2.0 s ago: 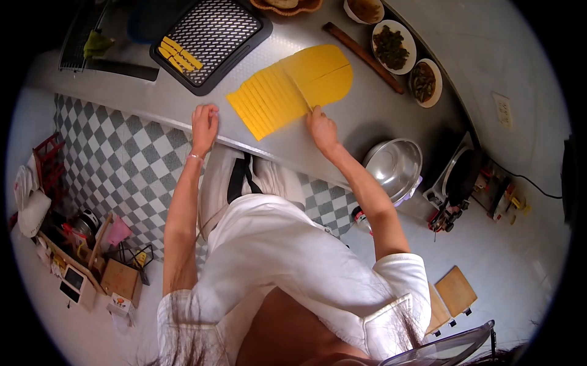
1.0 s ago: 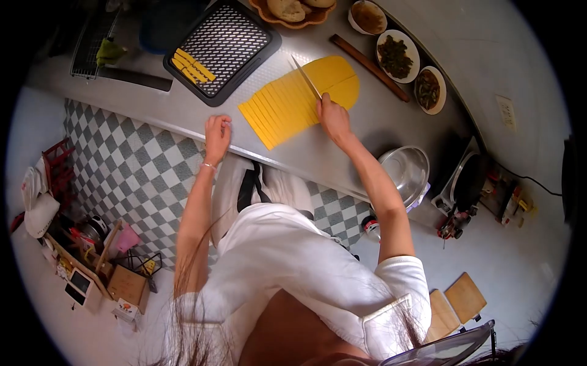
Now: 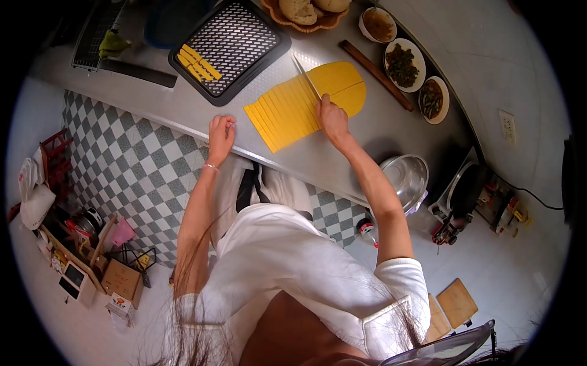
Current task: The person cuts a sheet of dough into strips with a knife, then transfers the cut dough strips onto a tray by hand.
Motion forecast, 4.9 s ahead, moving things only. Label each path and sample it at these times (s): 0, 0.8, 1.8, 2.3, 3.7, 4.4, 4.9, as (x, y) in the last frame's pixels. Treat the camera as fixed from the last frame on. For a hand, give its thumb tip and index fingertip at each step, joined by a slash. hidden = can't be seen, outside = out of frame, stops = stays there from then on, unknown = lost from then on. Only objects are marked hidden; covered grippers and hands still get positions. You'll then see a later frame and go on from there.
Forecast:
kitchen knife: (313, 88) (312, 87) (315, 95) (318, 99) (324, 116) (335, 111) (321, 89)
right hand: (318, 102)/(325, 105) (317, 103)/(324, 105) (321, 109)/(328, 111) (323, 113)/(330, 114) (327, 130)/(335, 131) (338, 129)/(343, 129) (324, 103)/(331, 105)

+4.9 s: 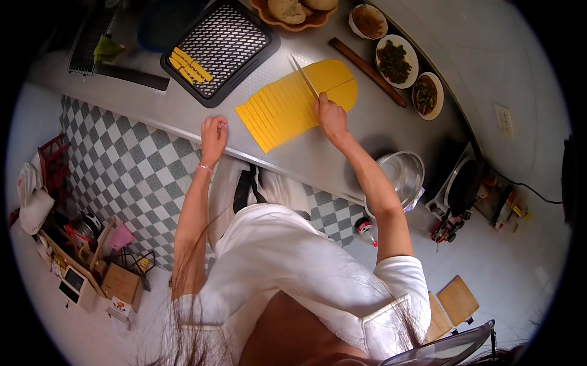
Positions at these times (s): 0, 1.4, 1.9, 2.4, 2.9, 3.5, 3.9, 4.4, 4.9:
kitchen knife: (311, 87) (309, 87) (312, 92) (315, 96) (318, 104) (321, 112) (331, 127) (320, 87) (314, 83)
right hand: (315, 101)/(322, 103) (315, 101)/(320, 100) (318, 106)/(323, 106) (317, 110)/(325, 112) (321, 118)/(329, 119) (324, 127)/(331, 127) (333, 141)/(339, 141) (324, 100)/(330, 102) (317, 97)/(325, 99)

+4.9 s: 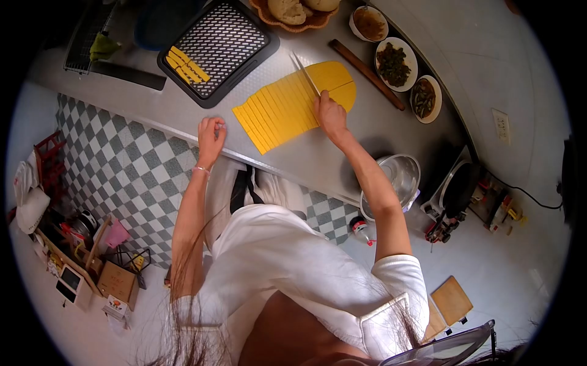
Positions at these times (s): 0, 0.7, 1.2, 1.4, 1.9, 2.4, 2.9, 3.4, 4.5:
kitchen knife: (313, 85) (313, 85) (312, 84) (311, 83) (314, 90) (318, 97) (321, 106) (324, 112) (323, 89)
right hand: (315, 99)/(323, 101) (316, 99)/(324, 101) (316, 98)/(322, 100) (316, 99)/(321, 99) (319, 104)/(324, 105) (320, 110)/(328, 111) (324, 119)/(332, 121) (326, 125)/(333, 126) (328, 103)/(334, 105)

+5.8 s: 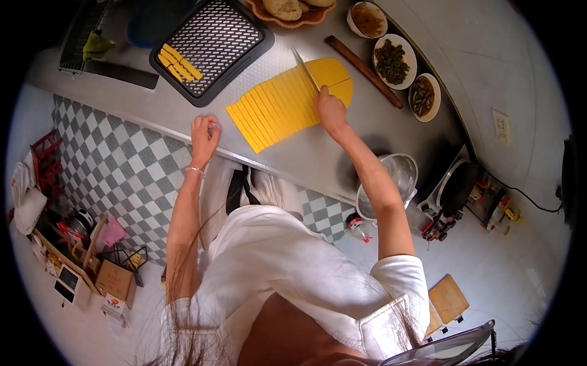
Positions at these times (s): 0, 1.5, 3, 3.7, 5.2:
kitchen knife: (314, 81) (323, 102) (322, 84) (321, 82) (322, 88)
right hand: (317, 95)/(324, 97) (326, 115)/(333, 117) (326, 97)/(332, 99) (323, 94)/(329, 97) (327, 101)/(331, 102)

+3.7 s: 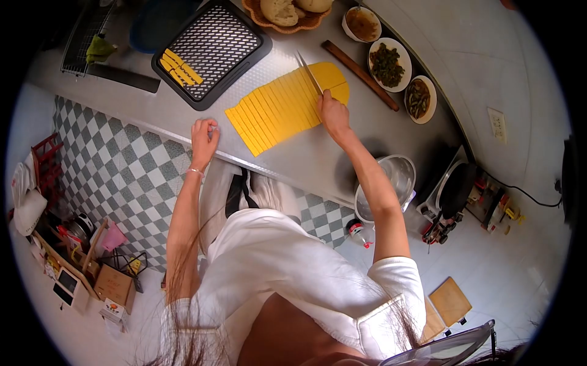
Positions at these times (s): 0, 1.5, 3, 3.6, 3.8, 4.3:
kitchen knife: (317, 86) (318, 91) (326, 109) (342, 124) (331, 94) (323, 84)
right hand: (320, 97)/(326, 100) (324, 104)/(328, 106) (329, 122)/(335, 124) (341, 138)/(347, 139) (334, 108)/(339, 110) (325, 95)/(331, 97)

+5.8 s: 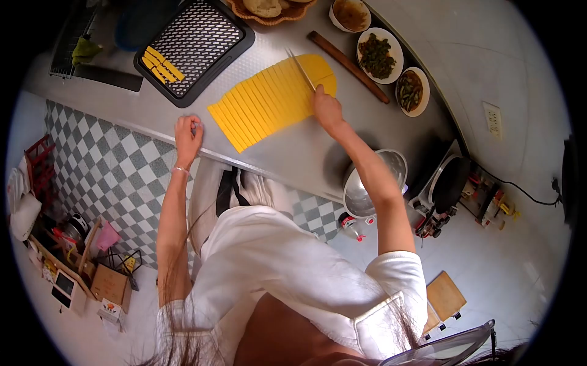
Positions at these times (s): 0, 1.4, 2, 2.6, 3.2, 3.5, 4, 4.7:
kitchen knife: (309, 81) (319, 101) (334, 111) (311, 73) (311, 72) (311, 72) (311, 72) (313, 80)
right hand: (316, 95)/(320, 95) (320, 114)/(327, 115) (333, 126)/(338, 127) (315, 85)/(320, 88) (315, 84)/(320, 87) (315, 84)/(320, 87) (315, 84)/(320, 86) (319, 95)/(323, 94)

